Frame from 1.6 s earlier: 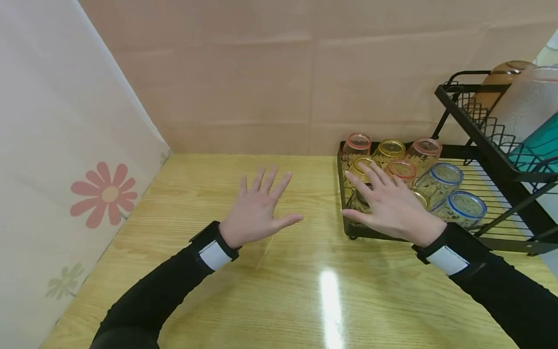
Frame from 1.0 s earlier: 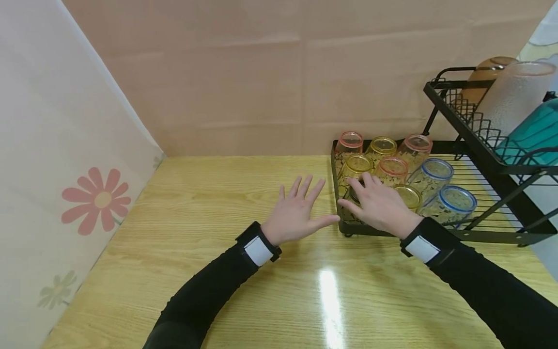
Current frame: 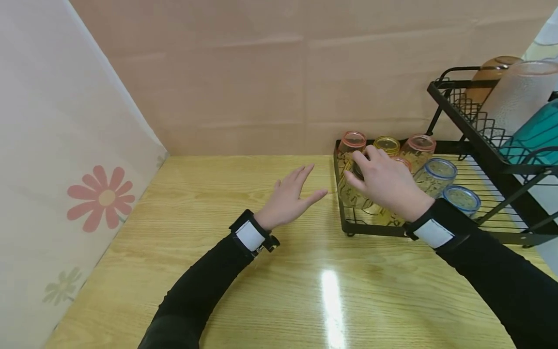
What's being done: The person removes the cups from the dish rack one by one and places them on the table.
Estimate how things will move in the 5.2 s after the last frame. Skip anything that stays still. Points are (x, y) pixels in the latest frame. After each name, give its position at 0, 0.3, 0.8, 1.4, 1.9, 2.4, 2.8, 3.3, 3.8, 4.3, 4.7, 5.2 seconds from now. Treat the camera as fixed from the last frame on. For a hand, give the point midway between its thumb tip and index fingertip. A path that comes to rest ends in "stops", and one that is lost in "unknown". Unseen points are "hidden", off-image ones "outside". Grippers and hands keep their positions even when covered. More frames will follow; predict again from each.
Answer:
smoky gray cup: (353, 187) (332, 184) (289, 182) (250, 167) (238, 172) (236, 185) (210, 183) (200, 178) (194, 179) stops
left hand: (324, 177) (297, 171) (250, 163) (229, 168) (228, 160) (226, 170) (204, 167) (198, 165) (191, 167) (188, 165) (206, 145) (261, 145)
right hand: (356, 167) (337, 163) (294, 160) (267, 152) (251, 159) (257, 188) (280, 208) (307, 207) (325, 192) (342, 170) (354, 162) (353, 169)

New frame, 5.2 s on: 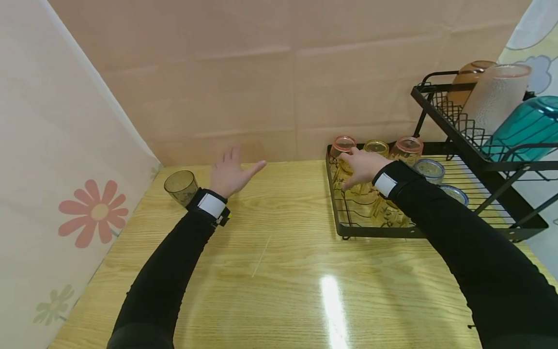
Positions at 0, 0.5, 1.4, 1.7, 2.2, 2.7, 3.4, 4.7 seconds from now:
amber yellow cup: (344, 173) (348, 173) (353, 152) (339, 154) (314, 161) (302, 167) (257, 193) (220, 185)
left hand: (254, 153) (294, 161) (322, 148) (312, 143) (299, 144) (295, 152) (256, 174) (222, 171)
right hand: (345, 173) (348, 172) (360, 150) (347, 152) (321, 161) (310, 171) (317, 214) (340, 166)

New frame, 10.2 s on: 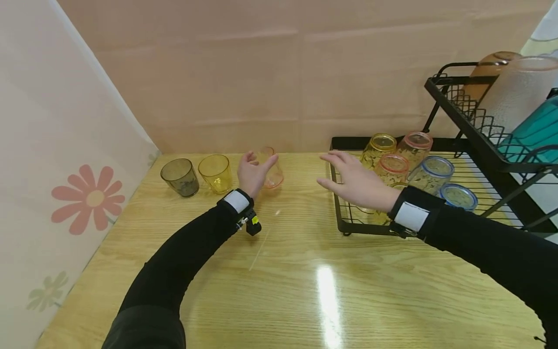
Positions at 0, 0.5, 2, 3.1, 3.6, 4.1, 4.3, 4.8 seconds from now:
pink cup: (270, 170) (257, 171) (253, 171) stops
light yellow cup: (381, 215) (381, 215) (381, 215) (391, 204) (389, 190) (356, 176) (348, 168) (328, 164)
left hand: (267, 152) (259, 156) (300, 152) (377, 190) (372, 180) (335, 156) (321, 150) (313, 149)
right hand: (325, 167) (357, 163) (389, 186) (392, 196) (398, 173) (377, 151) (368, 149) (348, 148)

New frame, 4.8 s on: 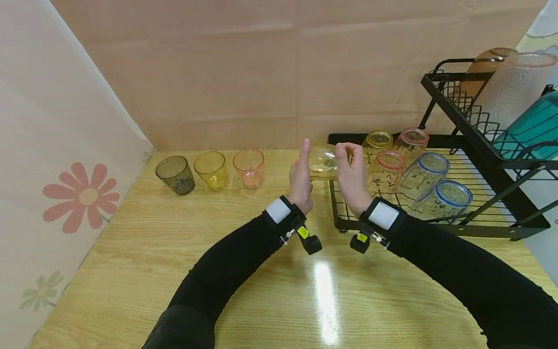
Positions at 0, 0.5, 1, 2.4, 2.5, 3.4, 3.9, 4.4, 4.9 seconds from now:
light yellow cup: (325, 162) (317, 162) (305, 170) (290, 166) stops
orange-pink cup: (385, 173) (385, 173) (385, 173) (385, 173) (385, 173) (385, 173) (384, 173) (380, 175) (372, 170)
left hand: (310, 147) (308, 149) (298, 149) (300, 157) (301, 158) (341, 149) (368, 163) (376, 172) (359, 168)
right hand: (345, 145) (334, 149) (326, 173) (366, 168) (367, 167) (378, 153) stops

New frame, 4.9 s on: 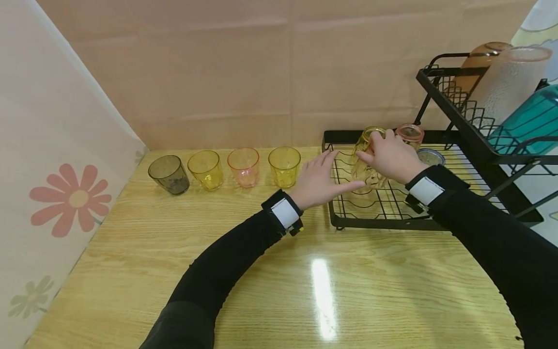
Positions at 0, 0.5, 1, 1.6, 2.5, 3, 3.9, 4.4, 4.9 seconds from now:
orange-pink cup: (369, 170) (348, 156) (312, 152) (293, 154) (262, 187) (217, 203) (169, 207) (169, 205) (175, 215)
left hand: (355, 165) (324, 153) (288, 137) (279, 139) (253, 168) (208, 182) (162, 190) (165, 190) (194, 165)
right hand: (372, 151) (361, 134) (327, 132) (303, 141) (279, 191) (310, 185) (342, 159) (351, 146) (357, 129)

